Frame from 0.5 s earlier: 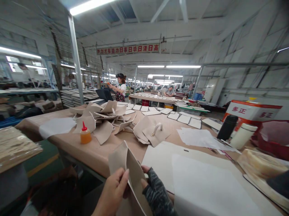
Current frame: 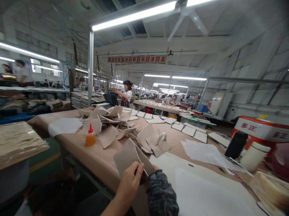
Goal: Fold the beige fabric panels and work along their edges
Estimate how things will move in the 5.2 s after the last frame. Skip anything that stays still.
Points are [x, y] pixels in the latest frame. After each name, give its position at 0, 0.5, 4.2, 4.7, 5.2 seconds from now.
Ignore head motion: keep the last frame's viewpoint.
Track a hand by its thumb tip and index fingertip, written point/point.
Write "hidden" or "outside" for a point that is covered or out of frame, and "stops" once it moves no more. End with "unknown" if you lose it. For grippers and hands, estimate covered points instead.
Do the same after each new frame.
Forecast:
beige fabric panel with handle: [133, 165] [139, 189] hidden hidden hidden
left hand: [142, 165]/[141, 176] [128, 167]/[132, 170] [159, 168]/[160, 168] [148, 180]/[151, 177] [144, 162]/[147, 168]
right hand: [146, 181]/[145, 173] [162, 172]/[158, 167] unknown

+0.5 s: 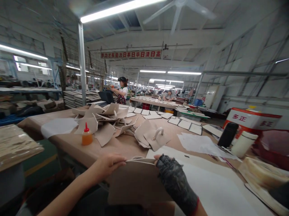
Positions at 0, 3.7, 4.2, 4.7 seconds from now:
left hand: [126, 162]/[129, 165] [156, 161]/[157, 161] [146, 173]/[149, 170] [141, 157]/[145, 162]

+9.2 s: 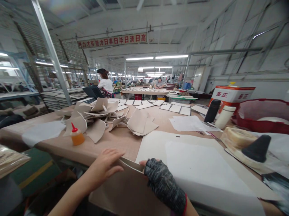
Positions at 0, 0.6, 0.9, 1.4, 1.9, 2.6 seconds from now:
beige fabric panel with handle: [126, 189] [132, 194] [131, 196] [130, 198] [133, 190] [141, 189]
left hand: [121, 166]/[126, 154] [120, 175]/[123, 176] [118, 177]/[118, 181] [122, 180]/[126, 182] [124, 174]/[125, 177] [133, 175]/[136, 179]
right hand: [150, 176]/[140, 167] [151, 169]/[146, 165] [148, 170]/[146, 167] [141, 173]/[142, 173] [155, 166]/[149, 163] [154, 164]/[156, 166]

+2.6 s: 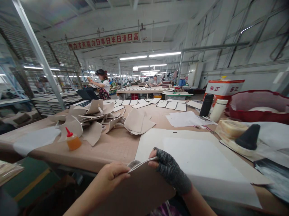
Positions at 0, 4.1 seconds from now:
beige fabric panel: [136, 121] [131, 147]
left hand: [129, 175]/[133, 178] [128, 153]/[129, 149]
right hand: [150, 161]/[152, 163] [152, 151]/[152, 154]

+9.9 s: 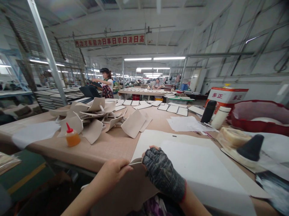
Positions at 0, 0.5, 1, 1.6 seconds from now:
beige fabric panel: [132, 187] [138, 186] [143, 189] [141, 191]
left hand: [131, 167]/[128, 175] [129, 167]/[127, 177] [139, 167]/[140, 174] [124, 168]/[122, 177]
right hand: [145, 164]/[143, 164] [154, 157]/[152, 152] [149, 159]/[147, 160] [163, 162]/[161, 166]

